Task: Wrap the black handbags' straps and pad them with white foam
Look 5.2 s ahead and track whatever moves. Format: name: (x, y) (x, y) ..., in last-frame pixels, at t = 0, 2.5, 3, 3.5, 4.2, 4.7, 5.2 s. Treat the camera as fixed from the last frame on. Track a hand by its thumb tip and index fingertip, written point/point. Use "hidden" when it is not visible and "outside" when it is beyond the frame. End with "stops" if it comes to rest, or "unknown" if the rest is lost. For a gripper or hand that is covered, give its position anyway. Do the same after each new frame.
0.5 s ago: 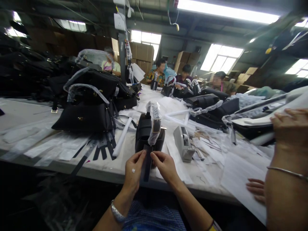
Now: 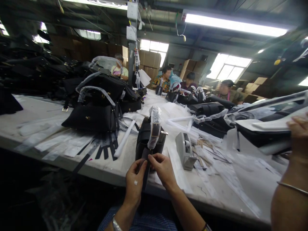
right hand: (149, 155)/(148, 161) (199, 153)/(193, 156) (193, 160)/(188, 165) (184, 166)/(179, 170) (150, 164)/(150, 171) (146, 163)/(147, 167) (143, 165)/(142, 164)

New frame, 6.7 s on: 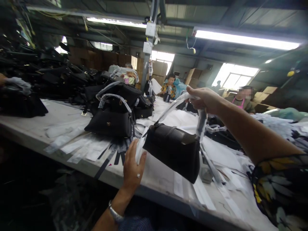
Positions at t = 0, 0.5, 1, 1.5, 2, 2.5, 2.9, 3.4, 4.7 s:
black handbag: (172, 149) (165, 152) (166, 151) (166, 148) (168, 147) (172, 148) (171, 149) (169, 152) (171, 148)
clear plastic strap sleeve: hidden hidden hidden hidden (109, 148) (150, 165) (144, 164) (132, 188) (157, 169)
left hand: (146, 152)/(140, 141) (158, 169)/(157, 167) (132, 159)/(134, 159) (102, 140)/(99, 140) (110, 144)/(110, 143) (149, 167)/(150, 165) (149, 162)/(147, 161) (138, 186)/(134, 183) (163, 154)/(161, 156)
right hand: (185, 88)/(186, 101) (180, 114)/(180, 117) (158, 166)/(157, 172) (157, 166)/(158, 173) (160, 162)/(154, 167) (159, 164)/(158, 175) (159, 169)/(159, 176) (160, 162)/(158, 167) (162, 158)/(159, 168)

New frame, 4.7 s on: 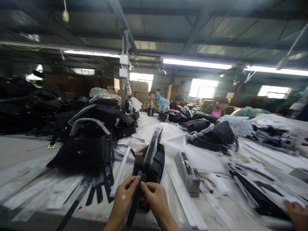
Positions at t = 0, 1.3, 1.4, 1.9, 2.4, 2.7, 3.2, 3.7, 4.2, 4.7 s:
black handbag: (150, 166) (147, 170) (147, 170) (151, 167) (151, 171) (151, 171) (151, 172) (148, 169) stops
clear plastic strap sleeve: (136, 196) (140, 188) (139, 193) (140, 188) (140, 188) (140, 188) (140, 189) (137, 196) (139, 200) (139, 199)
left hand: (140, 176)/(141, 177) (137, 209)/(145, 196) (135, 211)/(139, 198) (142, 196)/(138, 194) (143, 198)/(135, 194) (143, 199)/(134, 194) (142, 199)/(135, 195) (139, 198)/(137, 195) (141, 201)/(142, 211) (142, 203)/(142, 211)
right hand: (141, 181)/(139, 193) (142, 180)/(144, 196) (143, 180)/(145, 195) (149, 181)/(148, 195) unknown

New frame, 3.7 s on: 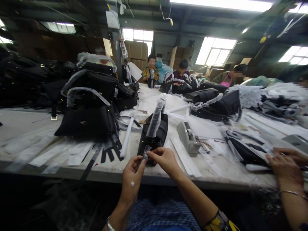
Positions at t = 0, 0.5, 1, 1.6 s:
left hand: (146, 160)/(144, 157) (149, 162)/(149, 168) (150, 163)/(150, 168) (149, 161)/(150, 165)
right hand: (146, 151)/(148, 156) (146, 155)/(145, 156) (143, 160)/(143, 158) (144, 152)/(141, 157)

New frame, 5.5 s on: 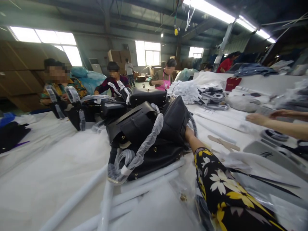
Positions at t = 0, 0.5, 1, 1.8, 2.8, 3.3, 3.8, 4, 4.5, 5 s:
right hand: (179, 129)/(181, 127) (190, 126)/(194, 129) unknown

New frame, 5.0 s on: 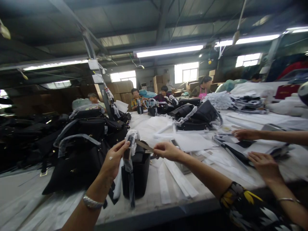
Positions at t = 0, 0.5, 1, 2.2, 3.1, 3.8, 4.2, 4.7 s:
black handbag: (136, 173) (135, 173) (135, 175) (130, 180) (136, 180) (136, 173) stops
coiled plastic-wrapped shoulder strap: (132, 141) (132, 139) (133, 141) (131, 142) (131, 143) (135, 145) stops
brown paper strip: (145, 146) (142, 146) hidden (127, 146) (129, 149) stops
left hand: (132, 142)/(131, 140) (131, 142)/(129, 138) (133, 143)/(132, 139) (129, 146)/(125, 140) (130, 155)/(129, 145) (133, 150)/(131, 146) stops
right hand: (151, 152)/(153, 155) (148, 149)/(149, 151) (134, 145)/(134, 147) (131, 148)/(129, 148) (128, 149)/(131, 153) (147, 145)/(146, 145) (180, 154)/(181, 158) (184, 159)/(186, 162)

